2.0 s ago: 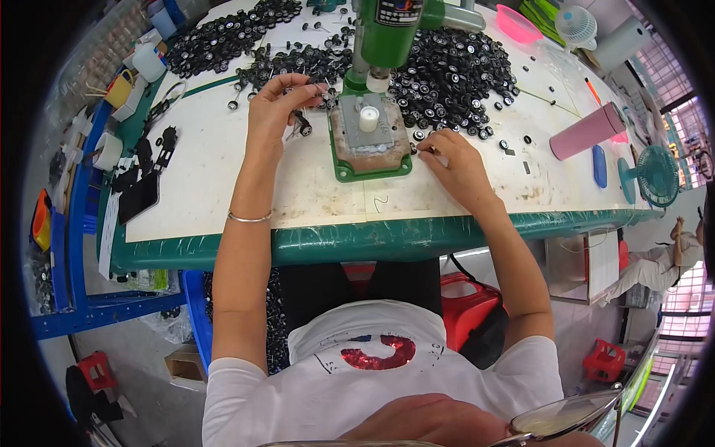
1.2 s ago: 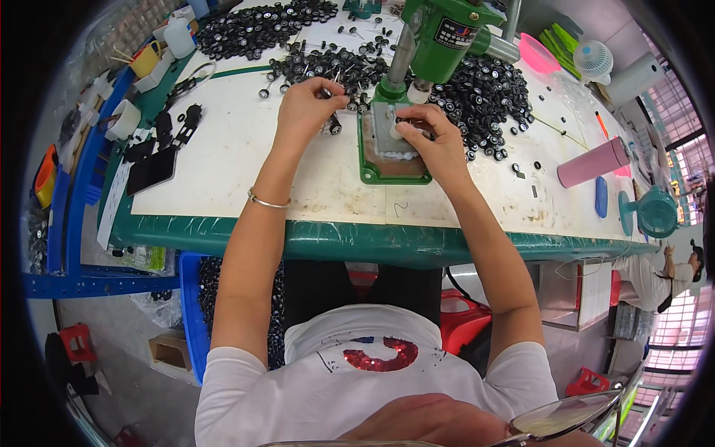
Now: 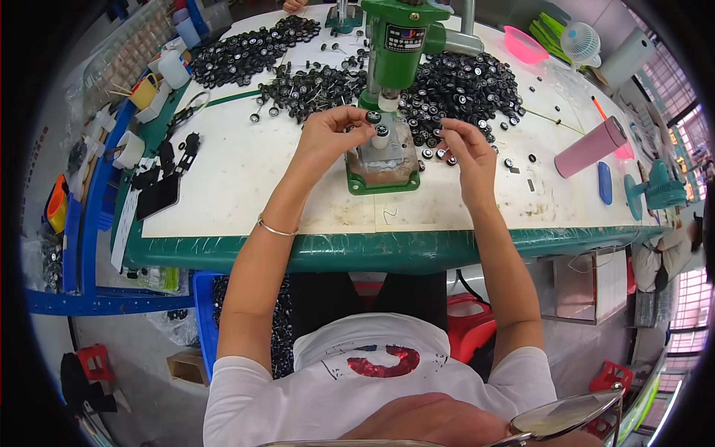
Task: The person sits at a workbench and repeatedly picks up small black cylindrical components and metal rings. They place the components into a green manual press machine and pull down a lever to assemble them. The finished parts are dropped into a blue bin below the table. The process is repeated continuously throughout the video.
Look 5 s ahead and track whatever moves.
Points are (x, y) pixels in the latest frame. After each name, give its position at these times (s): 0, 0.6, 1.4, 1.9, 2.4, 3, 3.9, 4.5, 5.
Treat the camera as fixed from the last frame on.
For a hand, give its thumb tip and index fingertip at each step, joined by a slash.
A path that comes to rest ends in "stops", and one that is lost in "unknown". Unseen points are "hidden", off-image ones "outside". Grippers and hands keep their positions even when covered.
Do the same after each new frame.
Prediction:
metal press lever: (468, 16) (456, 9) (468, 17) (452, 12) (462, 15) stops
black wheel with metal axle: (373, 117) (384, 116) (388, 119) (389, 123) (373, 105) hidden hidden hidden hidden
small black wheel: hidden hidden hidden hidden hidden (428, 153) (406, 122) (383, 130) (385, 131)
black wheel with metal axle: hidden hidden hidden hidden hidden hidden (308, 129) (310, 127) (372, 115)
bunch of wheel and axle assemblies: hidden hidden hidden hidden (366, 145) (276, 147) (285, 162) (293, 171) (321, 172)
left hand: (369, 129)/(369, 123) (389, 120)/(389, 112) (388, 121)/(388, 116) (387, 126)/(387, 121) (373, 112)/(377, 113) (287, 97)/(288, 123) (300, 135)/(294, 136) (313, 146)/(309, 143) (368, 129)/(366, 125)
right hand: (449, 134)/(443, 122) outside unknown

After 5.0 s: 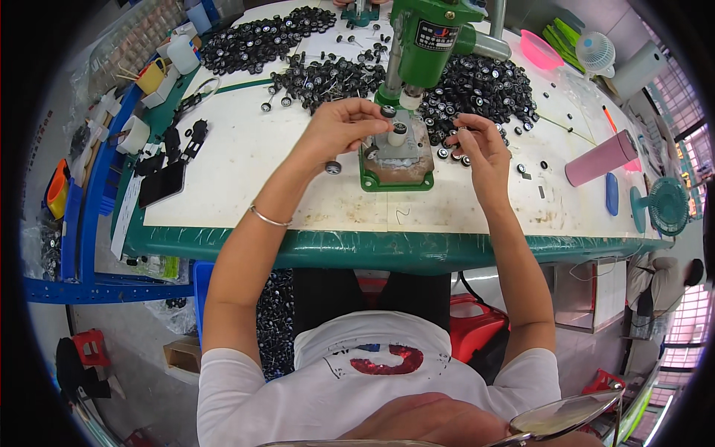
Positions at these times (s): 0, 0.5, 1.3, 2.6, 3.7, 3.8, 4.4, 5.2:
metal press lever: (497, 18) (497, 18) (497, 18) (501, 28) outside outside outside outside
black wheel with metal axle: (388, 112) (406, 112) (412, 113) (409, 120) (418, 106) (403, 97) (257, 239) hidden
bunch of wheel and axle assemblies: (333, 167) (349, 155) (365, 154) (360, 160) (378, 148) (375, 142) (234, 300) hidden
left hand: (383, 125)/(381, 121) (405, 115)/(400, 111) (408, 115)/(409, 109) (405, 124)/(405, 117) (411, 107)/(407, 103) (399, 94)/(397, 93) (252, 247)/(258, 250) (325, 145)/(325, 131)
right hand: (461, 133)/(460, 118) (406, 133)/(408, 120) (486, 69)/(480, 58) unknown

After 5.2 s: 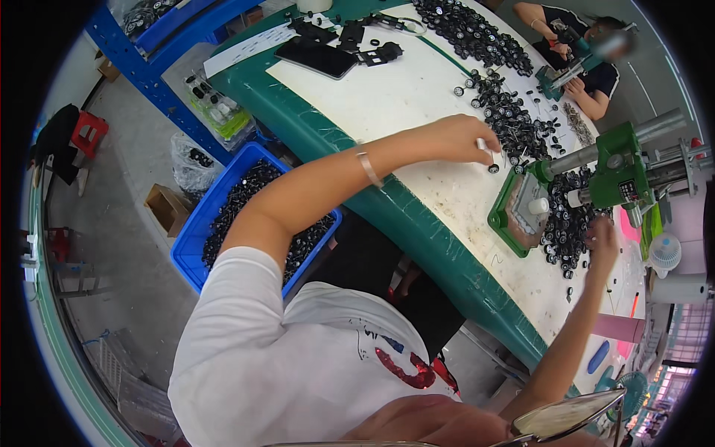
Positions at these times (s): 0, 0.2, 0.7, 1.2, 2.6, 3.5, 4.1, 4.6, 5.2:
metal press lever: (670, 190) (670, 190) (670, 190) (670, 190) (670, 190) (670, 190) (670, 190) (656, 206) (666, 223)
small black wheel: hidden hidden (552, 239) (557, 239) (549, 206) stops
black wheel with metal axle: (494, 168) (496, 168) (498, 166) hidden (550, 180) (548, 179) (559, 200) stops
left hand: (488, 165)/(490, 154) (500, 161)/(503, 152) (492, 165)/(500, 164) (498, 168)/(499, 166) (537, 186)/(538, 179) (535, 185)/(536, 180) (555, 204)/(556, 201) (552, 205)/(554, 202) (548, 203)/(550, 201)
right hand: (600, 222)/(599, 215) (555, 242)/(562, 229) (555, 246)/(560, 237) (556, 248)/(563, 239) (540, 212)/(544, 198) (538, 208)/(541, 196) (612, 211)/(608, 201) (696, 155)/(691, 159) unknown

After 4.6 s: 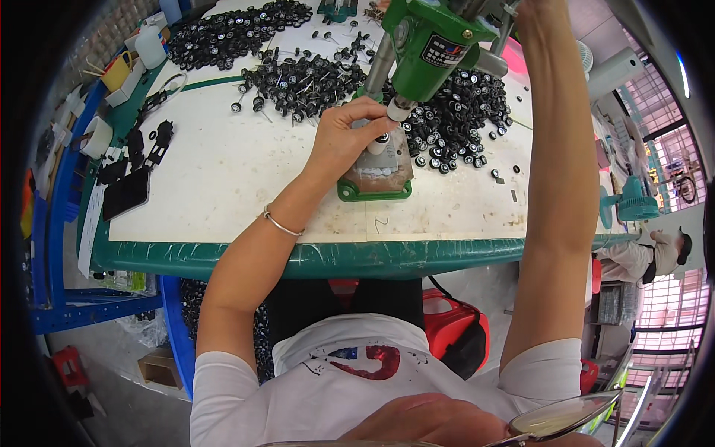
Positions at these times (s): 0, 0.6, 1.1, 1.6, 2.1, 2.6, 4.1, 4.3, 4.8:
metal press lever: (505, 30) (526, 48) (516, 62) (501, 21) (495, 20) (498, 31) stops
black wheel with metal axle: (393, 120) (388, 122) (385, 126) (389, 115) (295, 90) (315, 111) (347, 110) (356, 115) (349, 120)
small black wheel: hidden hidden hidden hidden hidden (417, 160) (378, 137) stops
black wheel with metal axle: hidden hidden hidden hidden hidden (332, 109) (391, 117) (393, 116) (385, 121)
left hand: (391, 126)/(392, 121) (386, 127)/(389, 123) (384, 131)/(385, 126) (391, 124)/(391, 103) (315, 106)/(321, 87) (330, 117)/(322, 108) (385, 126)/(383, 119) (392, 124)/(389, 117) (392, 127)/(390, 121)

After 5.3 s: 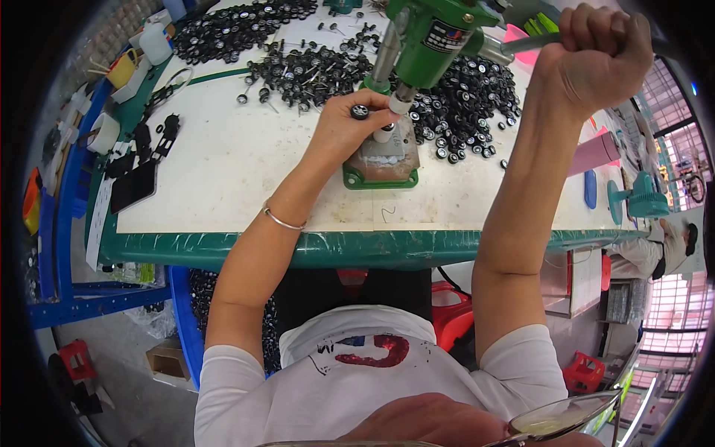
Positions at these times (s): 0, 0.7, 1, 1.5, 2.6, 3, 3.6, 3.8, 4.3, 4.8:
metal press lever: (533, 42) (499, 3) (503, 4) (502, 24) (502, 24) (502, 24) (502, 24) (501, 0) (516, 14) (528, 39)
black wheel with metal axle: (360, 112) (313, 82) (332, 103) (298, 91) (336, 102) (334, 104) (361, 110) stops
black wheel with metal axle: (395, 113) hidden hidden hidden (352, 96) (348, 99) (376, 104) (376, 104) (380, 106) (374, 109)
small black wheel: hidden hidden hidden (436, 147) (393, 118) (382, 123) stops
black wheel with metal axle: hidden hidden hidden (350, 92) (376, 94) (375, 96) (401, 105) (401, 106) (401, 111) (395, 114)
left hand: (394, 118)/(395, 108) (347, 85)/(349, 79) (339, 108)/(334, 97) (333, 84)/(330, 90) (374, 107)/(370, 101) (375, 106)/(371, 98) (398, 116)/(395, 109) (397, 116)/(394, 109) (404, 115)/(399, 108) (396, 118)/(393, 107)

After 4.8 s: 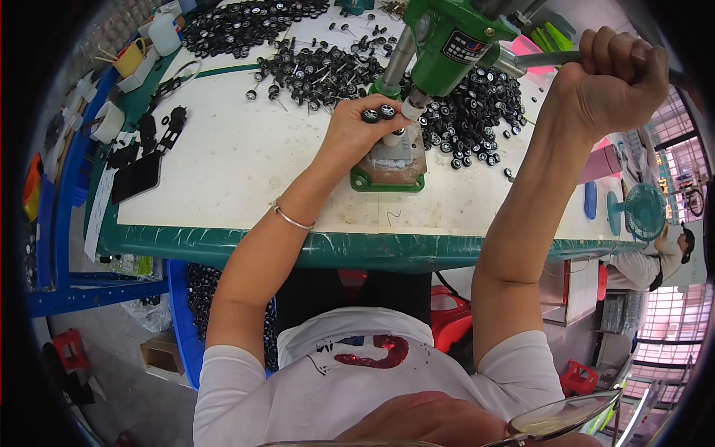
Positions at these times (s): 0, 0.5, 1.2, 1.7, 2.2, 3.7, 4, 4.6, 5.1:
metal press lever: (550, 58) (536, 20) (521, 28) (521, 28) (521, 28) (521, 28) (526, 26) (535, 37) (545, 58)
black wheel with metal axle: (371, 115) (348, 92) (329, 88) (316, 86) (345, 102) (370, 112) (379, 111) stops
black wheel with metal axle: (387, 112) (362, 85) hidden hidden hidden hidden hidden hidden hidden
small black wheel: (398, 131) (370, 110) hidden hidden hidden hidden hidden hidden hidden
black wheel with metal axle: (407, 118) (381, 83) hidden hidden hidden hidden hidden hidden hidden
small black wheel: hidden hidden hidden (457, 167) (400, 128) stops
black wheel with metal axle: hidden hidden hidden (343, 83) (379, 93) (407, 109) (413, 112) stops
left hand: (408, 123)/(405, 112) (377, 88)/(378, 83) (330, 106)/(324, 105) (341, 89)/(340, 85) (378, 104)/(378, 100) (404, 119)/(403, 113) (413, 119)/(412, 111) (409, 121)/(408, 113) (408, 123)/(408, 109)
right hand: (642, 43)/(631, 63) outside (457, 135)/(459, 132) (457, 173)/(457, 165) (411, 135)/(405, 125) (476, 79)/(461, 77) outside unknown

